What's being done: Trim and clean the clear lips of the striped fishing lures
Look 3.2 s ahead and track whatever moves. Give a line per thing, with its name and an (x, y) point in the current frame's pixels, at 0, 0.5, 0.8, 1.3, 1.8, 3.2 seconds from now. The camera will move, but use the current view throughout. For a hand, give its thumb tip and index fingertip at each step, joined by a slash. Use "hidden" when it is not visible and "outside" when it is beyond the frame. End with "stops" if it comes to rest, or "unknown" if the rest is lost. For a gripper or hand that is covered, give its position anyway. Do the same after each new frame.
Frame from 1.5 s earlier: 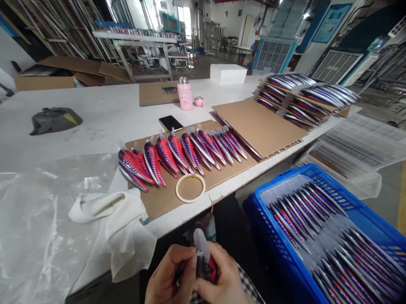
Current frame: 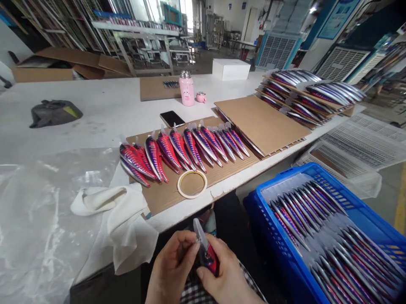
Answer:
red and purple striped fishing lure with clear lip: (207, 253) (208, 254) (208, 256) (208, 256) (209, 258) (291, 203)
left hand: (199, 244)/(194, 241) (198, 244)/(197, 240) (197, 247)/(195, 245) (196, 248)/(198, 253) (194, 246)/(192, 258) unknown
right hand: (205, 273)/(197, 240) (199, 274)/(196, 242) (203, 278)/(196, 255) (202, 279)/(196, 256) (201, 280)/(197, 245) (286, 205)/(284, 191)

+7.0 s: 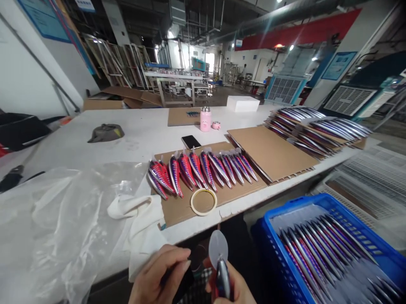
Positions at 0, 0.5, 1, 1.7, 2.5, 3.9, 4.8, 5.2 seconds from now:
red and purple striped fishing lure with clear lip: (222, 274) (222, 271) (221, 270) (213, 276) stops
right hand: outside/(205, 263) (217, 301)/(212, 255) (214, 293)/(214, 249) (200, 303)/(208, 255) (206, 299)/(212, 256) (212, 303)/(209, 254) (213, 297)/(212, 253) (213, 297)/(212, 253)

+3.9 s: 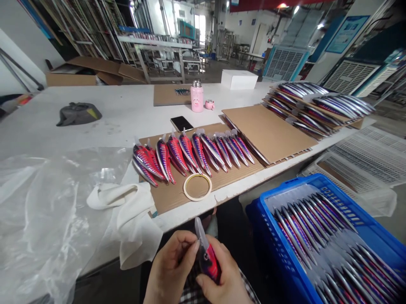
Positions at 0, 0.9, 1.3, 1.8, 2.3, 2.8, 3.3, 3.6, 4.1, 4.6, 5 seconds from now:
left hand: (197, 245)/(194, 244) (198, 247)/(199, 247) (197, 246)/(199, 248) (195, 247)/(196, 247) (195, 249)/(193, 251) (195, 249)/(194, 252) (193, 249)/(193, 250) (192, 249)/(196, 252) (193, 250)/(192, 263) (192, 252)/(187, 264) (191, 252)/(187, 261)
right hand: (208, 280)/(204, 237) (209, 274)/(207, 236) (210, 274)/(207, 237) (207, 276)/(205, 240) (208, 283)/(203, 241) (206, 285)/(200, 242) (205, 287)/(199, 242) (205, 286)/(199, 242) (205, 285)/(198, 243) stops

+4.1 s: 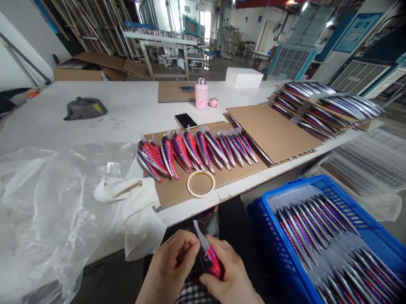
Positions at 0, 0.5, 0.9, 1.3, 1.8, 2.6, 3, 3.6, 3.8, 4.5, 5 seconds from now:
left hand: (196, 245)/(195, 257) (195, 246)/(190, 258) (194, 246)/(190, 255) (191, 250)/(187, 267) (193, 248)/(188, 267) (191, 250)/(195, 251) (191, 248)/(194, 255) (192, 248)/(196, 255) stops
right hand: (207, 279)/(201, 238) (207, 277)/(201, 240) (207, 281)/(200, 241) (206, 283)/(198, 242) (209, 283)/(198, 244) (211, 283)/(198, 245) (210, 282)/(198, 243) (214, 283)/(203, 262) (215, 282)/(203, 262) (213, 273)/(205, 236) (214, 271)/(206, 237)

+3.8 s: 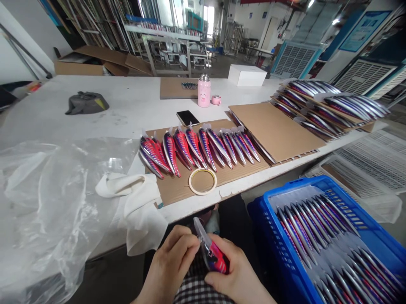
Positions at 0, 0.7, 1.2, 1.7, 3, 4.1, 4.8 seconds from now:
left hand: (193, 244)/(197, 251) (199, 241)/(199, 249) (199, 242)/(199, 250) (199, 242)/(199, 245) (198, 247)/(197, 241) (199, 243)/(201, 244) (199, 242)/(198, 247)
right hand: (216, 279)/(204, 259) (213, 270)/(206, 233) (215, 268)/(207, 234) (213, 266)/(206, 235) (210, 279)/(202, 236) (213, 271)/(208, 233) (215, 269)/(209, 235)

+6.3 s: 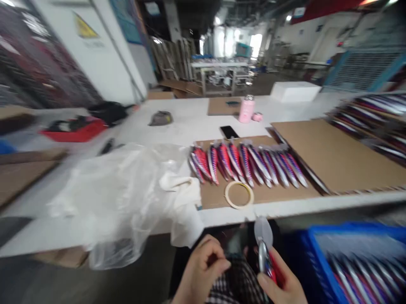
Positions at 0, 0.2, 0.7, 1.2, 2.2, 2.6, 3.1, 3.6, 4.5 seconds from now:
red and purple striped fishing lure with clear lip: (266, 259) (287, 271) (264, 276) (254, 279) (251, 283) (247, 281) (244, 281) (242, 280) (242, 276)
left hand: (222, 265)/(219, 268) (234, 265)/(229, 274) (245, 270)/(243, 258) (242, 268)/(245, 267) (230, 259)/(230, 258) (236, 267)/(236, 269) (230, 263)/(233, 265) (232, 258)/(233, 268) (224, 254)/(230, 255)
right hand: (258, 270)/(258, 246) (287, 274)/(280, 244) outside/(248, 255) outside/(238, 259) outside/(233, 263) outside/(232, 261) outside/(232, 259) outside/(228, 264) (237, 302)/(230, 259)

